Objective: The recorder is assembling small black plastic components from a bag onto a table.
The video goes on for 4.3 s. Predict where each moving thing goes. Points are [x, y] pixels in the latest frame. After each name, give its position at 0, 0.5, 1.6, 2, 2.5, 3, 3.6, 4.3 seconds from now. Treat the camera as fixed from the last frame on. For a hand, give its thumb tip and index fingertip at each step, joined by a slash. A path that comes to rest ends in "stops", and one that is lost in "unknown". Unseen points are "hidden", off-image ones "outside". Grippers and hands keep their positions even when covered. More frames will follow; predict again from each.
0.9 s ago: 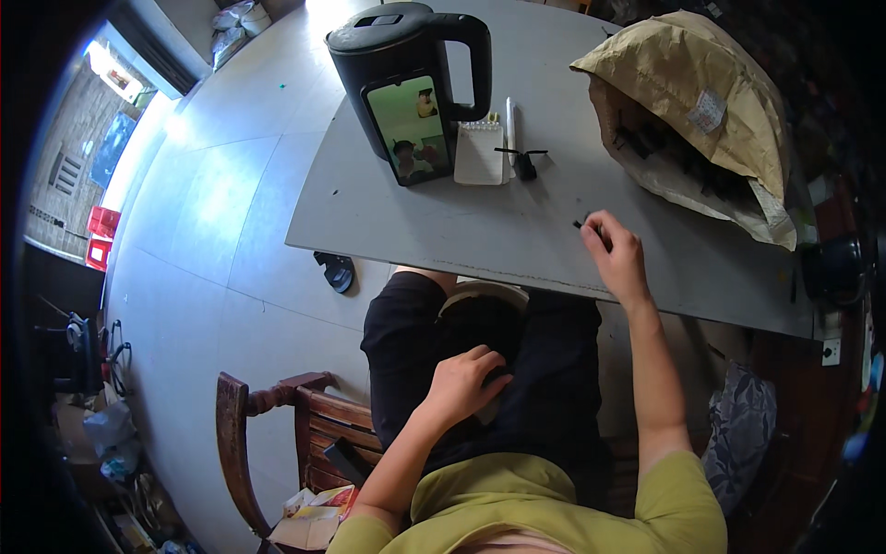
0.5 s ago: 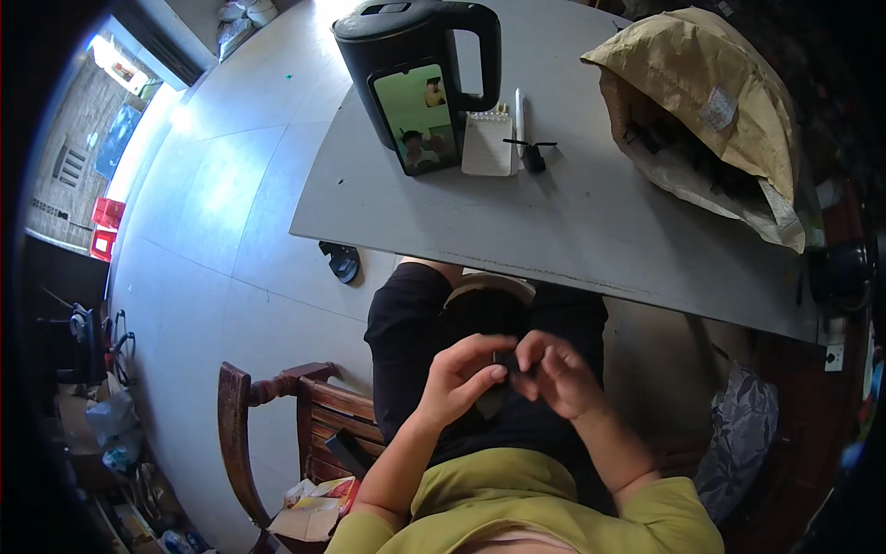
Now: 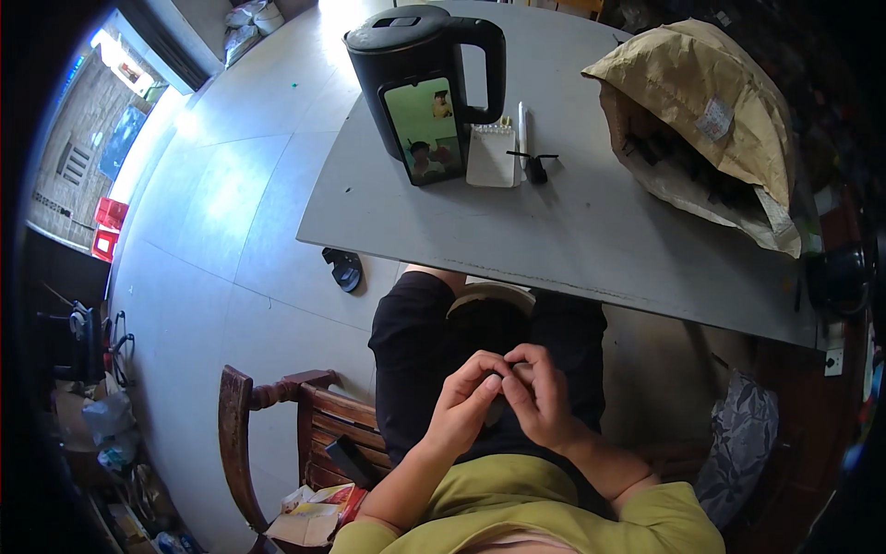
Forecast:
small black plastic component: [507, 370] [479, 382] hidden hidden hidden hidden hidden hidden
black plastic component with thin stems: [534, 169] [534, 169] [534, 169] [534, 169] [547, 166] [444, 351] [465, 347] [484, 379]
left hand: [500, 380]/[509, 377] [465, 369]/[472, 364] [497, 466]/[500, 449] [478, 416]/[475, 394] [445, 371]/[454, 385] [435, 361]/[443, 351] [464, 360]/[463, 338] [475, 371]/[479, 370]
right hand: [502, 378]/[507, 360] [485, 395]/[486, 360] [505, 461]/[495, 459] [487, 378]/[489, 370] [544, 183]/[548, 175] [542, 318]/[527, 277] [495, 325]/[455, 320] [473, 391]/[474, 360]

